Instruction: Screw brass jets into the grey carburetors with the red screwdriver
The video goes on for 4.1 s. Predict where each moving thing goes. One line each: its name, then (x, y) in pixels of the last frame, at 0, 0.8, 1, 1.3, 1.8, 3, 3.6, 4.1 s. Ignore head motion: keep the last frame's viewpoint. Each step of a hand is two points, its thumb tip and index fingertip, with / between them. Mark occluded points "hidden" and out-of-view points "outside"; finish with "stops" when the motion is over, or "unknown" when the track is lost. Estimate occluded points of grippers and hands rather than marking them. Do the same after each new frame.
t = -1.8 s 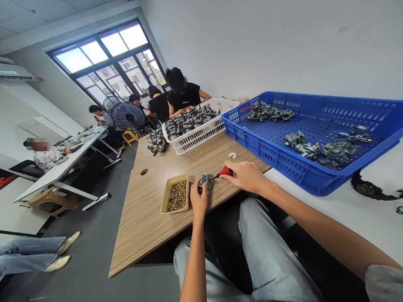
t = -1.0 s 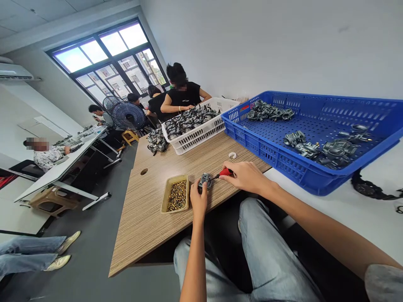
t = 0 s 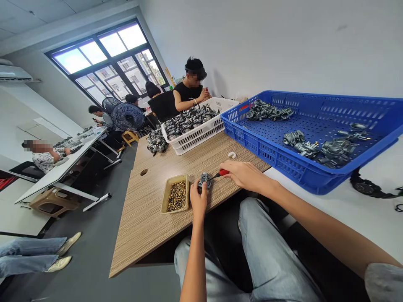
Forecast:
right hand: (225, 174)/(224, 175) (223, 170)/(231, 170) (222, 170)/(231, 170) (222, 171)/(229, 170) (222, 172)/(228, 170) (227, 169)/(229, 166) (230, 169)/(223, 169) (232, 169)/(223, 170)

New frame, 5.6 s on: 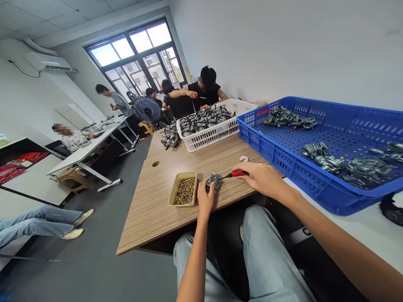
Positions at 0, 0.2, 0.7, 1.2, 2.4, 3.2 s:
red-handled screwdriver: (233, 174) (233, 174) (231, 174) (233, 175) (226, 176) (220, 174)
left hand: (212, 182)/(211, 178) (212, 182)/(211, 178) (213, 183)/(211, 179) (212, 182)/(211, 179) (212, 184)/(211, 179) (203, 183)/(208, 180)
right hand: (242, 174)/(233, 172) (241, 174)/(233, 172) (241, 176)/(232, 174) (238, 176)/(237, 174) (230, 178)/(231, 176) (209, 182)/(206, 178)

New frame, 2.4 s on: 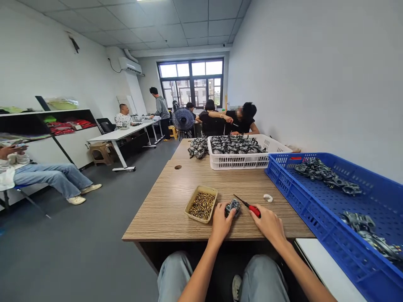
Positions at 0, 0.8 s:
left hand: (234, 209)/(232, 204) (226, 204)/(229, 203)
right hand: (252, 210)/(252, 209) (228, 205)/(226, 200)

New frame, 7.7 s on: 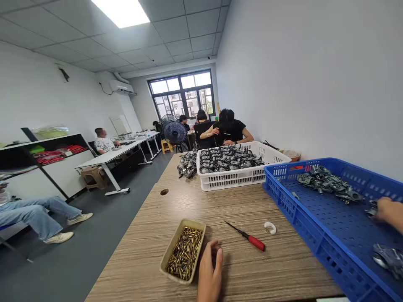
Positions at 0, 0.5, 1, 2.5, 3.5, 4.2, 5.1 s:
grey carburetor: hidden (352, 188) (249, 238) (228, 246) (229, 248) (230, 250) (228, 247)
left hand: (219, 249)/(218, 242) (220, 252)/(220, 246) (226, 261)/(220, 245) (221, 256)/(221, 243) (221, 259)/(222, 244) (231, 269)/(221, 239) (225, 261)/(220, 240)

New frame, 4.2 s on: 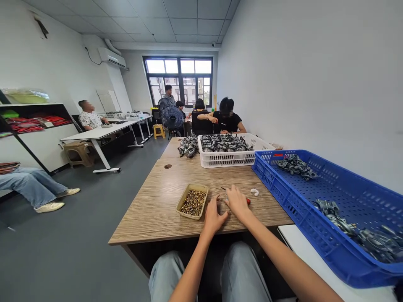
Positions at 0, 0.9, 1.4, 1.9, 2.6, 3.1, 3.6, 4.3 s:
left hand: (226, 212)/(220, 195) (223, 207)/(220, 195) (226, 208)/(221, 194) (191, 190)/(194, 187) (195, 195)/(198, 194) (194, 196)/(197, 192) (191, 191)/(194, 191) (190, 200)/(194, 200)
right hand: (227, 198)/(226, 193) (239, 206)/(234, 197) (246, 211)/(242, 205) stops

